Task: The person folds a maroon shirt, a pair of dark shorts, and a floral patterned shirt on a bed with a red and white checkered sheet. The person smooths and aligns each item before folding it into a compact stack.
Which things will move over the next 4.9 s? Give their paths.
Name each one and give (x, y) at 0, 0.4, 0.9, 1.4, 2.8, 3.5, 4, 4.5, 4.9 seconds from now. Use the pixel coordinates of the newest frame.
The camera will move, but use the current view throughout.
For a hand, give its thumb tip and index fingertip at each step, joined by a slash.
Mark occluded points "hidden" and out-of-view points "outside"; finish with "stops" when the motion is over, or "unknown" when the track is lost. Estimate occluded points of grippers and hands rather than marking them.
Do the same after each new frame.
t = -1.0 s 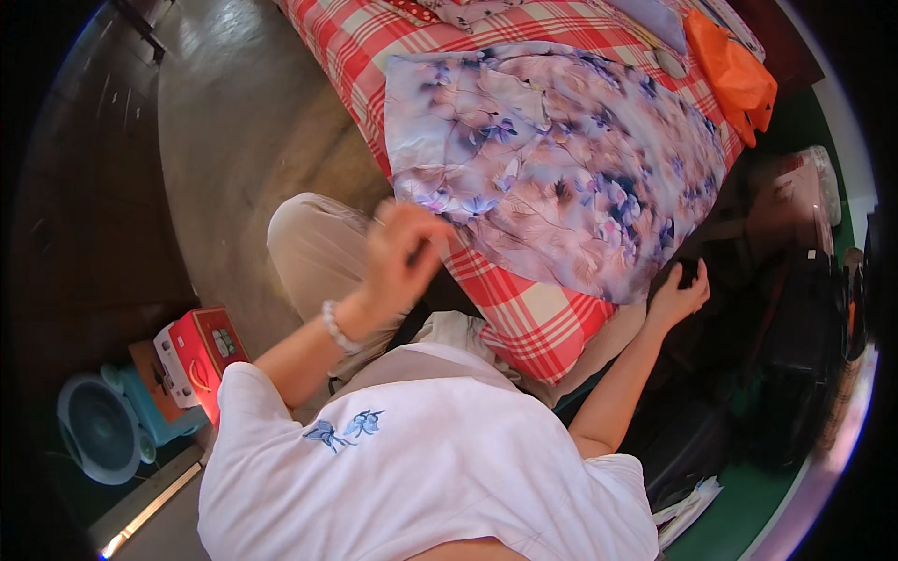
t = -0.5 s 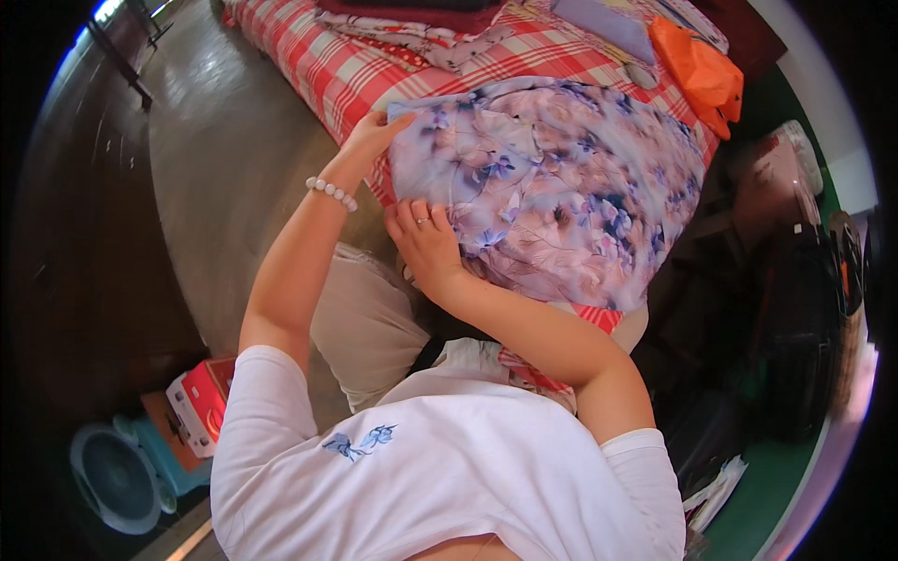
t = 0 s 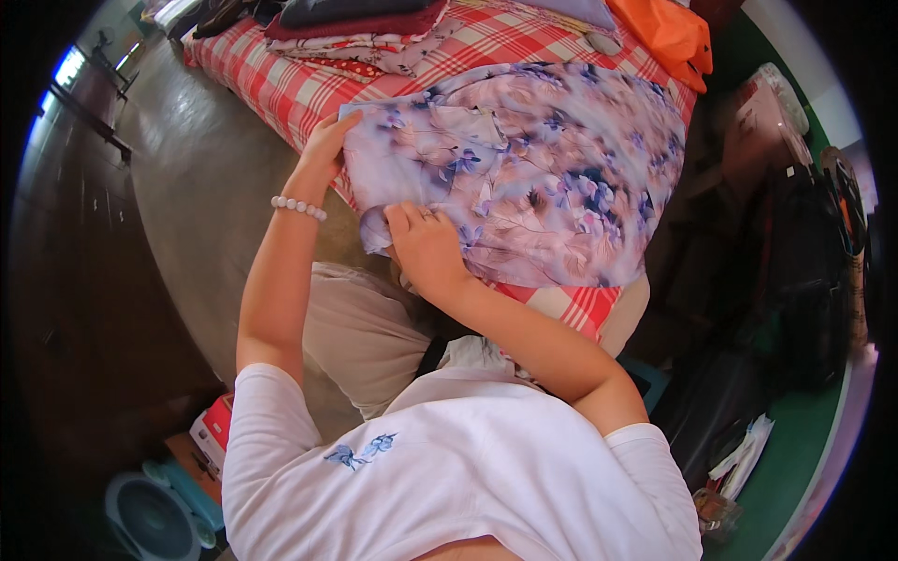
purple floral shirt: (519, 174) (535, 170) (574, 174) (550, 170) (519, 167) (529, 166) (531, 168) (607, 166) (615, 174)
left hand: (360, 110)/(364, 111) (337, 85)/(339, 81) (394, 47)/(395, 51) (336, 110)/(337, 110) (358, 134)/(360, 134) (362, 119)/(364, 124) (352, 90)/(355, 91) (526, 27)/(524, 38) (596, 94)/(587, 102)
right hand: (393, 238)/(392, 216) (373, 234)/(378, 203) (449, 208)/(460, 189) (408, 213)/(411, 198) (509, 87)/(502, 76) (404, 243)/(403, 232) (381, 232)/(387, 236) (544, 198)/(568, 208) (607, 200)/(620, 201)

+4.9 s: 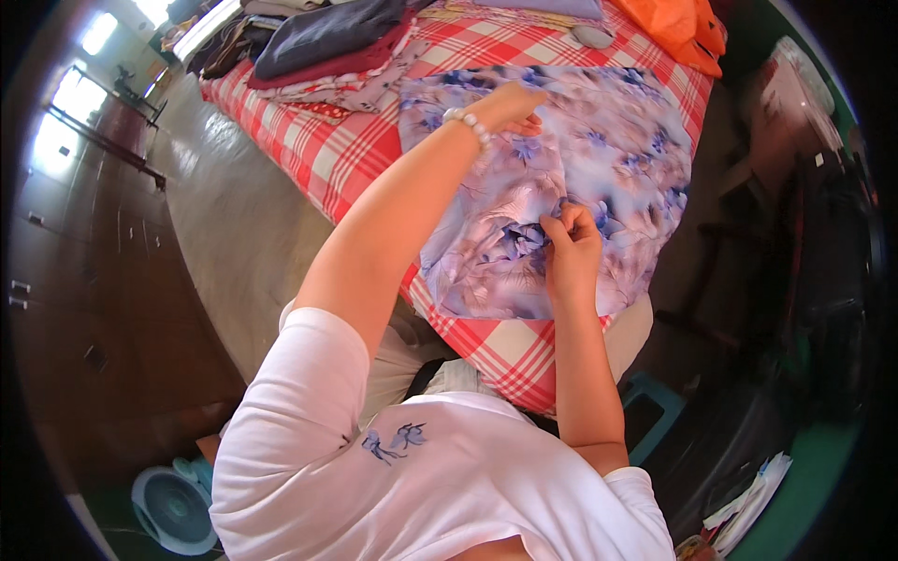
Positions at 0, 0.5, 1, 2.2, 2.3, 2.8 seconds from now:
purple floral shirt: (558, 189) (545, 180) (537, 177) (546, 205) (549, 206) (559, 191)
left hand: (542, 93)/(537, 105) (503, 268)/(506, 222) (490, 275)/(518, 243) (443, 305)/(463, 286) (448, 297)/(473, 281) (437, 285)/(459, 273)
right hand: (541, 224)/(558, 222) (589, 211)/(589, 205) (566, 152)/(580, 136) (593, 318)/(602, 295) (566, 315)/(572, 293) (685, 272)/(682, 252)

